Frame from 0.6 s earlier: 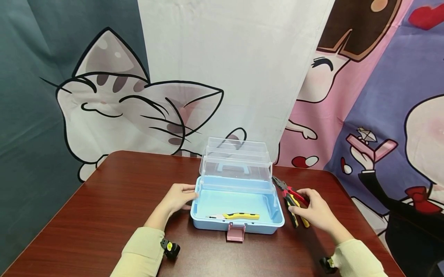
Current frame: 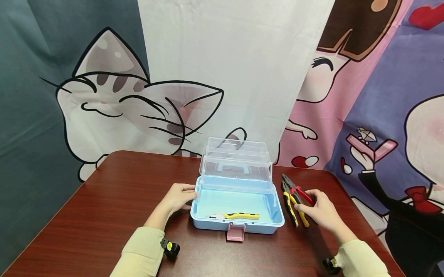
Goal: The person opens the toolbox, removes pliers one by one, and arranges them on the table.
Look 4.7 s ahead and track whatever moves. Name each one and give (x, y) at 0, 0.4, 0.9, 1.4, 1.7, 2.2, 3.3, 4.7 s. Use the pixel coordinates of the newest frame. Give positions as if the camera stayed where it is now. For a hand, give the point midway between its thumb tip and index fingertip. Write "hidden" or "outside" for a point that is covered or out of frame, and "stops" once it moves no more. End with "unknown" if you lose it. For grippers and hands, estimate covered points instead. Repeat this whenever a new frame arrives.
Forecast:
red and black pliers: (296, 191) (300, 190) (302, 192) (303, 192) (304, 192) (304, 193) (304, 196) (304, 197)
right hand: (301, 200) (305, 200) (306, 201) (308, 202) (309, 203) (309, 203) (310, 205) (309, 207)

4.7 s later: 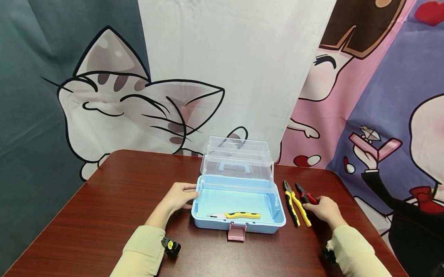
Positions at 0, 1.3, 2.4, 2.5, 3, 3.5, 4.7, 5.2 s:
right hand: (311, 206) (312, 202) (309, 203) (308, 204) (306, 204) (307, 200) (289, 195) (283, 197)

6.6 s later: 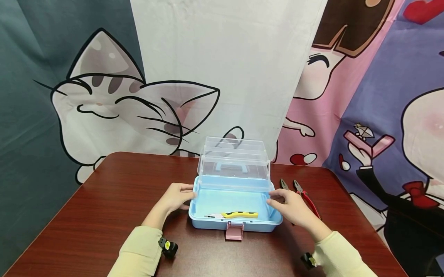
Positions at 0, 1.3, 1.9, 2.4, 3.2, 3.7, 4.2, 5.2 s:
right hand: (268, 200) (253, 204) (249, 207) (247, 209) (242, 214) (242, 217) (242, 217) (240, 214)

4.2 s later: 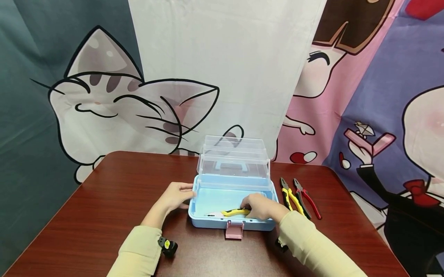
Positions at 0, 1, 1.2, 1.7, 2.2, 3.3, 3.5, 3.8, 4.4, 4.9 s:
yellow and black pliers: (230, 213) (228, 210) (228, 209) (231, 208) (232, 206) (237, 200) (239, 199) (242, 198) (247, 197) (254, 196)
right hand: (242, 216) (240, 213) (240, 213) (243, 211) (244, 209) (250, 207) (251, 206) (254, 205) (260, 206) (266, 206)

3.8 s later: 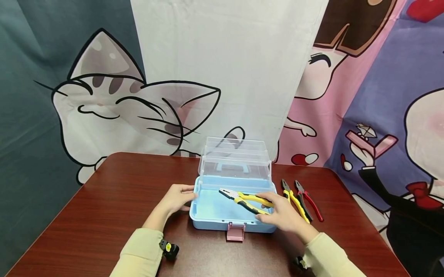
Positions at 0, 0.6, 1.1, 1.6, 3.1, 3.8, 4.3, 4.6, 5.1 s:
yellow and black pliers: (243, 199) (248, 199) (255, 197) (261, 197) (284, 197) (294, 193) (300, 192) (301, 194) (303, 195)
right hand: (255, 207) (261, 207) (267, 208) (273, 208) (293, 208) (303, 207) (310, 207) stops

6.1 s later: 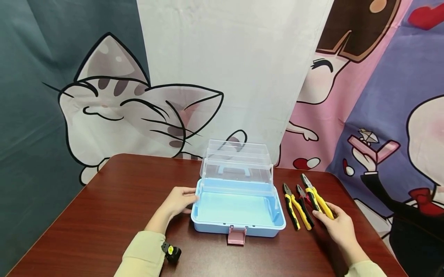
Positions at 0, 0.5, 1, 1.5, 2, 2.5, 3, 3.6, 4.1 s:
right hand: (320, 208) (324, 206) (327, 206) stops

